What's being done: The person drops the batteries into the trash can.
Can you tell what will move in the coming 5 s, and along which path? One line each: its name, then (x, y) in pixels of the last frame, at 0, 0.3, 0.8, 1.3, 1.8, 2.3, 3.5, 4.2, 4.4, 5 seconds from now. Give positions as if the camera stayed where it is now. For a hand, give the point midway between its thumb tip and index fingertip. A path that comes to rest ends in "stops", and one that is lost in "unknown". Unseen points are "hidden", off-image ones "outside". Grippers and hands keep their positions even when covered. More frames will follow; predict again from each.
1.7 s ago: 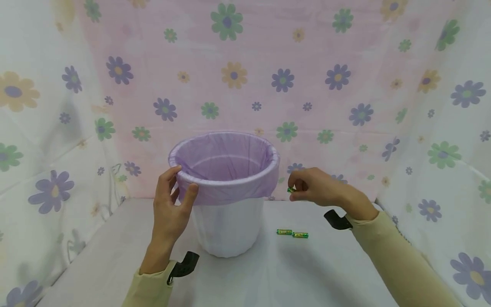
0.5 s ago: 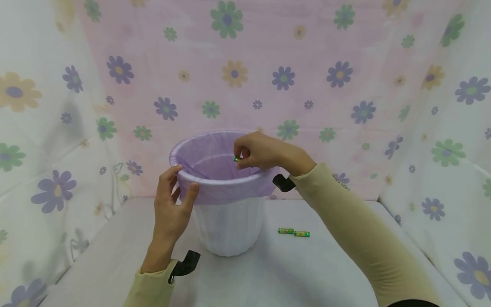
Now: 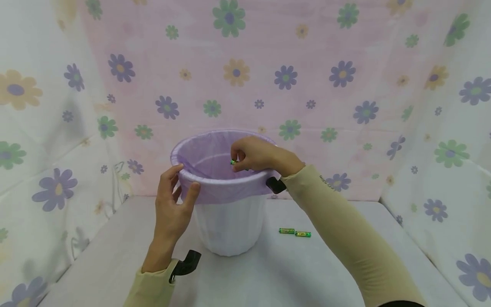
right hand: (230, 167) (230, 167) (230, 166) (244, 154) (274, 160) (297, 179) (296, 232) (294, 239) (294, 240) (293, 243)

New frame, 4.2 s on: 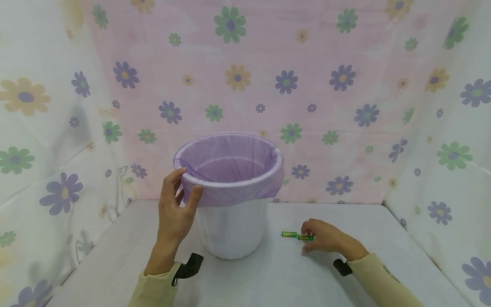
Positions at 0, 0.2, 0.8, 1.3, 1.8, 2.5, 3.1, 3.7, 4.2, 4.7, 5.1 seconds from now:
green AA battery: (305, 237) (306, 237) (302, 246) (302, 245) (300, 233) (302, 191) (291, 159) (256, 149) (239, 155) (234, 163) (233, 167)
right hand: (297, 242) (296, 243) (296, 247) (295, 248) (293, 236) (296, 196) (285, 164) (251, 155) (234, 161) (231, 167) (230, 172)

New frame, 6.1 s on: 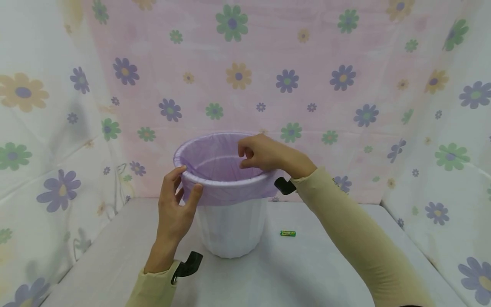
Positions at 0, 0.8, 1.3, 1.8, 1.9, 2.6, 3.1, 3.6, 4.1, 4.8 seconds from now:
right hand: (237, 163) (282, 174) (285, 199) (282, 218) (282, 221) (280, 233) (279, 236) (278, 240) (279, 239) (286, 230)

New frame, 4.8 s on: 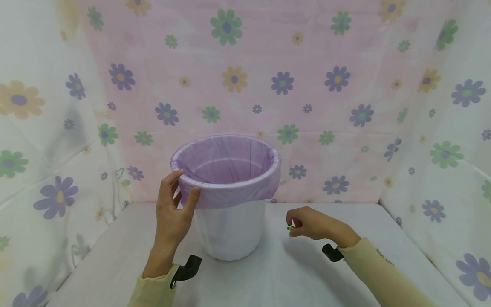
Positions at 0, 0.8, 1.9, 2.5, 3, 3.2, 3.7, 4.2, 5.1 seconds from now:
green AA battery: (291, 228) (297, 199) (254, 159) (239, 164) (234, 167) (232, 167) (231, 171) hidden hidden
right hand: (285, 232) (291, 205) (250, 164) (235, 169) (229, 170) (228, 171) (227, 173) (227, 173) (258, 165)

